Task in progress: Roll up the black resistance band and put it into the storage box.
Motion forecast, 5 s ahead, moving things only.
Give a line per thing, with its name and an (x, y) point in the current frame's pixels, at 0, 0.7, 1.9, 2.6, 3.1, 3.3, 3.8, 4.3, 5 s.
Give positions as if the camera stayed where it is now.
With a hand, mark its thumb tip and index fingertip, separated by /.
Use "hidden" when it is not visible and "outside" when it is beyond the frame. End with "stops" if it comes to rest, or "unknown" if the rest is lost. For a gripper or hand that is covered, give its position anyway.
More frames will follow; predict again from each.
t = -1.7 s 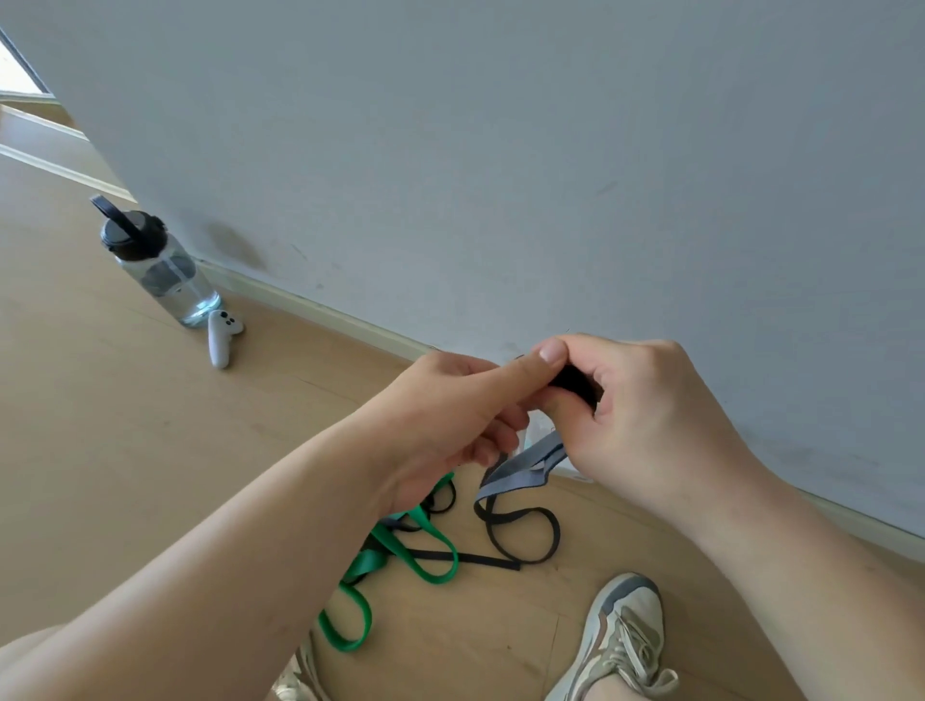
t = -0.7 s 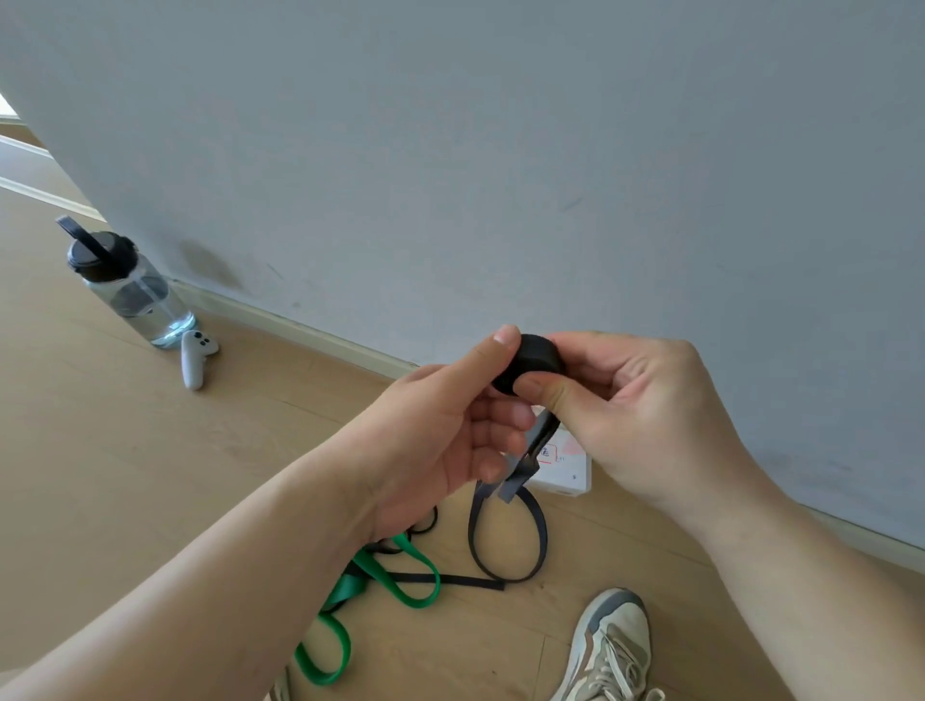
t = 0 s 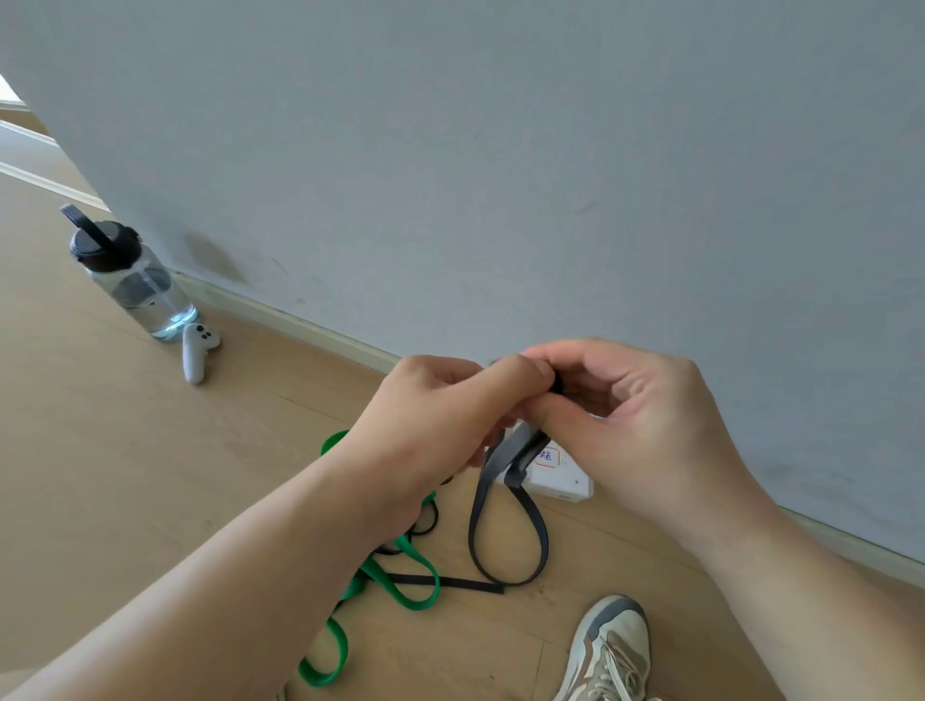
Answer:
wide black resistance band: (543, 393) (516, 363) (522, 379) (512, 353) (527, 373) (506, 362) (536, 383) (512, 362) (542, 376)
left hand: (541, 373)/(510, 429) (514, 344)/(547, 410) (516, 338)/(513, 426) (500, 304)/(522, 403) (524, 334)/(493, 421) (504, 327)/(511, 422) (521, 333)/(509, 430) (511, 322)/(508, 395) (537, 330)/(520, 402)
right hand: (522, 399)/(515, 371) (528, 374)/(515, 350) (535, 386)/(527, 398) (518, 381)/(506, 360) (518, 390)/(508, 366) (513, 380)/(506, 348) (520, 391)/(508, 390) (513, 383)/(516, 344) (534, 385)/(510, 367)

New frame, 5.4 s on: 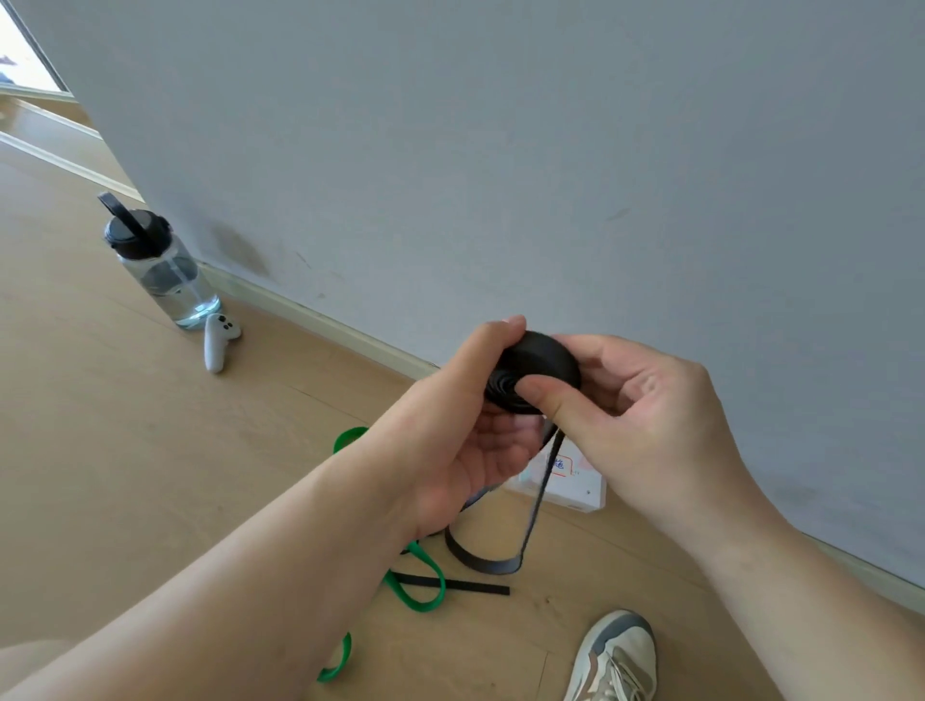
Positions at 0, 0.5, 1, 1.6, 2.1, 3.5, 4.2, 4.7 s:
wide black resistance band: (532, 369) (536, 360) (526, 371) (526, 363) (541, 377) (497, 360) (527, 382) (501, 356)
left hand: (537, 323)/(549, 395) (529, 312)/(558, 410) (584, 382)/(526, 400) (514, 328)/(548, 397) (559, 337)/(523, 396) (476, 314)/(540, 385) (544, 339)/(513, 400) (475, 305)/(533, 380)
right hand: (526, 385)/(531, 345) (543, 374)/(538, 342) (549, 389)/(531, 363) (545, 385)/(535, 374) (537, 387)/(534, 370) (524, 378)/(511, 360) (527, 389)/(522, 366) (531, 368)/(519, 336)

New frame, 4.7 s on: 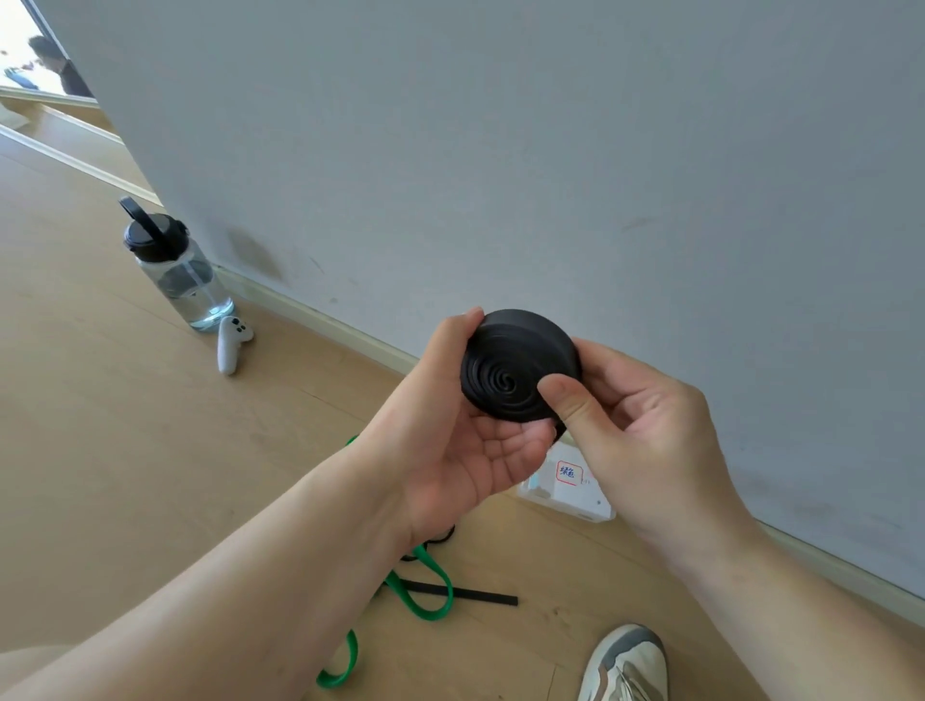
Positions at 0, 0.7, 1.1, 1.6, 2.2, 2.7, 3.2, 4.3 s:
wide black resistance band: (517, 367) (539, 453) (561, 397) (560, 446) (585, 418) (546, 444) (575, 429) (561, 400)
left hand: (492, 315)/(548, 391) (528, 458)/(523, 446) (536, 394)/(540, 372) (555, 467)/(536, 453) (543, 414)/(564, 390) (534, 440)/(531, 434) (554, 422)/(558, 402) (570, 408)/(553, 388)
right hand: (548, 380)/(537, 348) (549, 453)/(523, 440) (617, 391)/(591, 359) (575, 449)/(554, 451) (617, 405)/(608, 371) (554, 446)/(543, 412) (615, 406)/(598, 378) (606, 361)/(594, 328)

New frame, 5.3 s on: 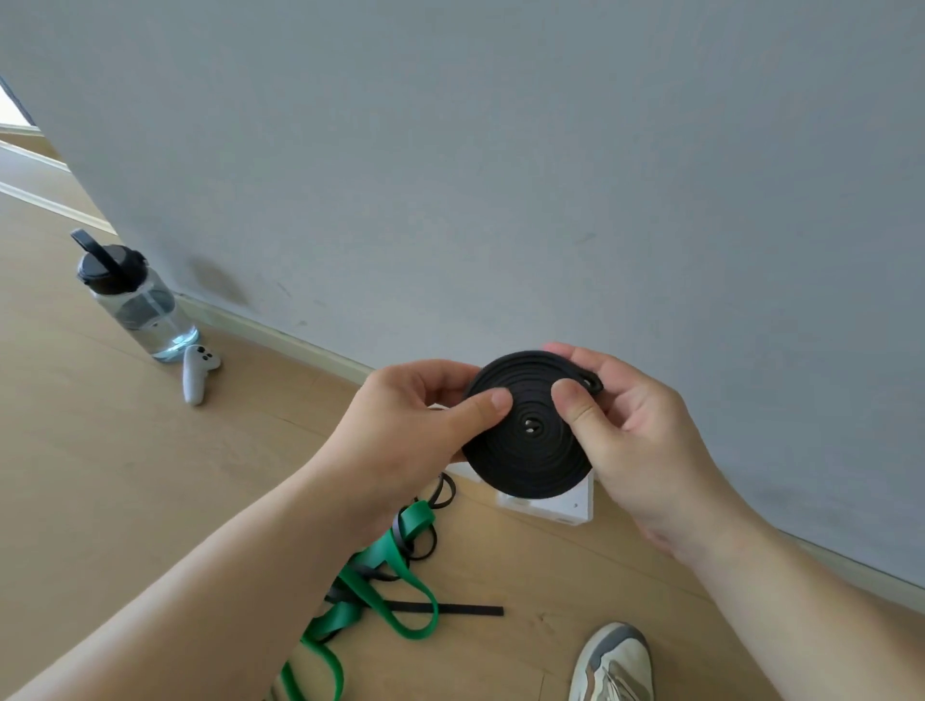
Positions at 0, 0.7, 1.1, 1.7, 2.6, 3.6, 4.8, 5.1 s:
wide black resistance band: (529, 423) (537, 471) (549, 496) (550, 497) (533, 482) (514, 491) (475, 572) (474, 572)
left hand: (502, 402)/(501, 380) (507, 422)/(525, 385) (513, 443)/(541, 435) (519, 450)/(537, 399) (504, 406)/(527, 392) (495, 448)/(505, 433) (468, 541)/(472, 530) (464, 534)/(466, 530)
right hand: (558, 387)/(547, 349) (549, 411)/(533, 406) (532, 436)/(519, 430) (535, 431)/(521, 428) (539, 409)/(523, 430) (527, 430)/(512, 440) (478, 543)/(472, 545) (481, 544)/(479, 542)

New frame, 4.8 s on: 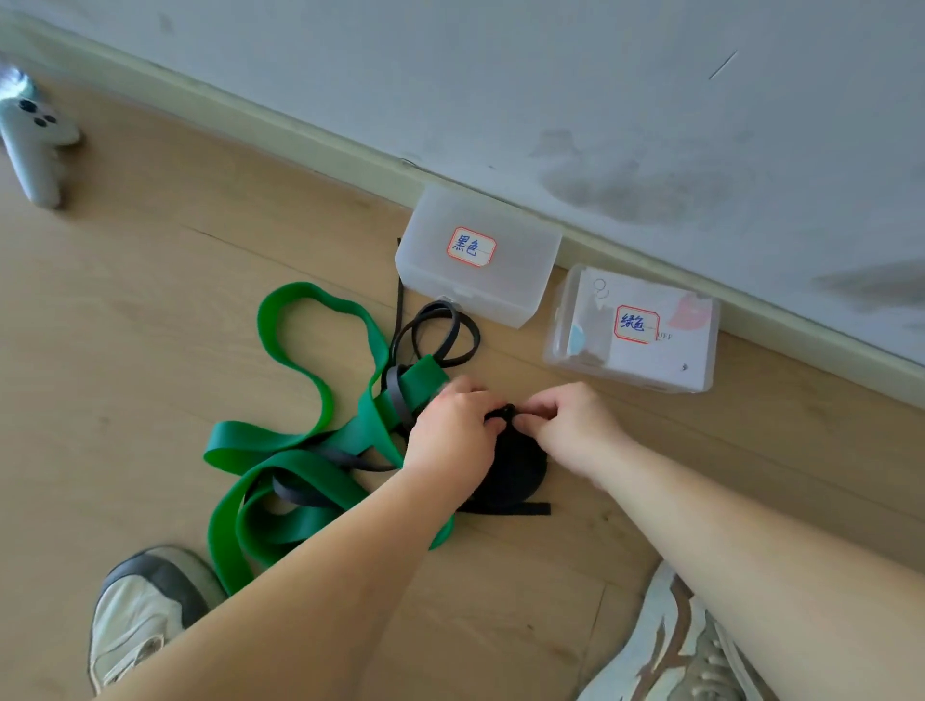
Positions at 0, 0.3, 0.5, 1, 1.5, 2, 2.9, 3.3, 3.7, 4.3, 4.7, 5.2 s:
wide black resistance band: (510, 461) (508, 460) (507, 444) (512, 443) (512, 460) (513, 457) (515, 456) (511, 462) (510, 462) (509, 461) (511, 462) (502, 463)
left hand: (499, 418)/(507, 401) (494, 406)/(496, 399) (494, 401)/(496, 402) (500, 413)/(501, 408) (496, 415)/(500, 412) (500, 402)/(504, 400) (510, 402)/(511, 403) (512, 410)/(520, 407) (511, 410)/(533, 405) (515, 406)/(526, 405) (517, 408)/(527, 409) (520, 400)/(523, 409)
right hand: (515, 420)/(506, 423) (519, 420)/(518, 418) (479, 466)/(499, 422) (484, 470)/(501, 417) (520, 417)/(519, 422) (521, 410)/(520, 410) (533, 406)/(526, 409) (534, 405)/(530, 404) stops

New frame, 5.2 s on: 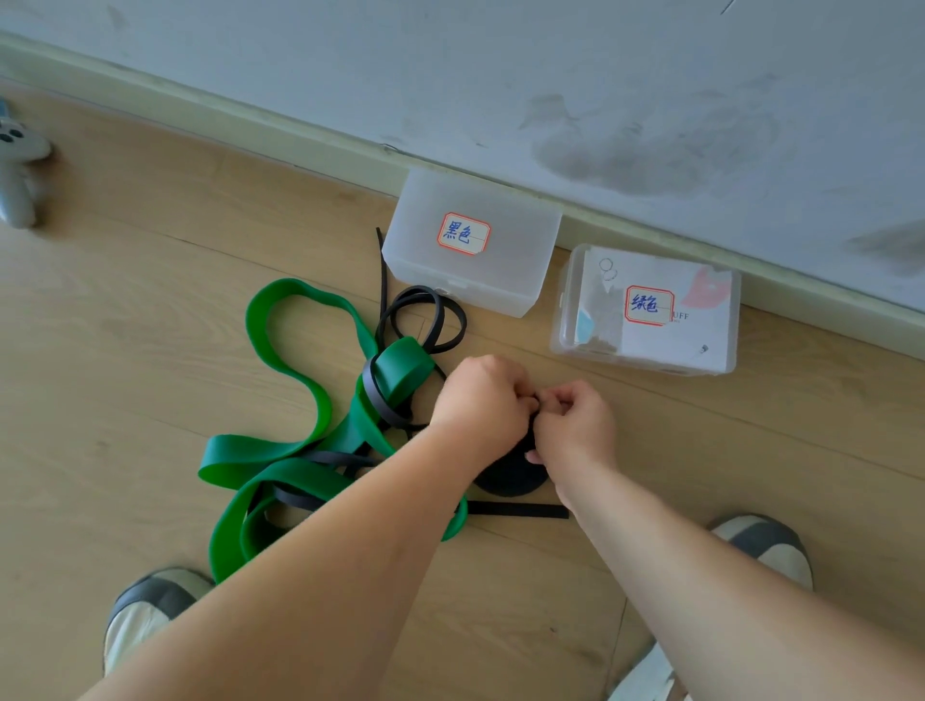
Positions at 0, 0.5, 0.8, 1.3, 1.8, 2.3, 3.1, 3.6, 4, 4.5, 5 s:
left hand: (526, 395)/(529, 405) (514, 395)/(535, 399) (516, 390)/(524, 390) (519, 395)/(517, 397) (521, 396)/(519, 379) (506, 415)/(510, 378) (503, 413)/(518, 402) (504, 413)/(515, 398) (502, 416)/(517, 399) (510, 402)/(519, 389) (501, 391)/(508, 395)
right hand: (547, 393)/(541, 402) (547, 396)/(541, 403) (540, 395)/(535, 404) (540, 411)/(533, 409) (532, 398)/(535, 415) (530, 394)/(525, 392) (528, 394)/(522, 394) (537, 390)/(524, 387) (523, 385)/(527, 385) (526, 383)/(528, 385) (532, 392)/(533, 398)

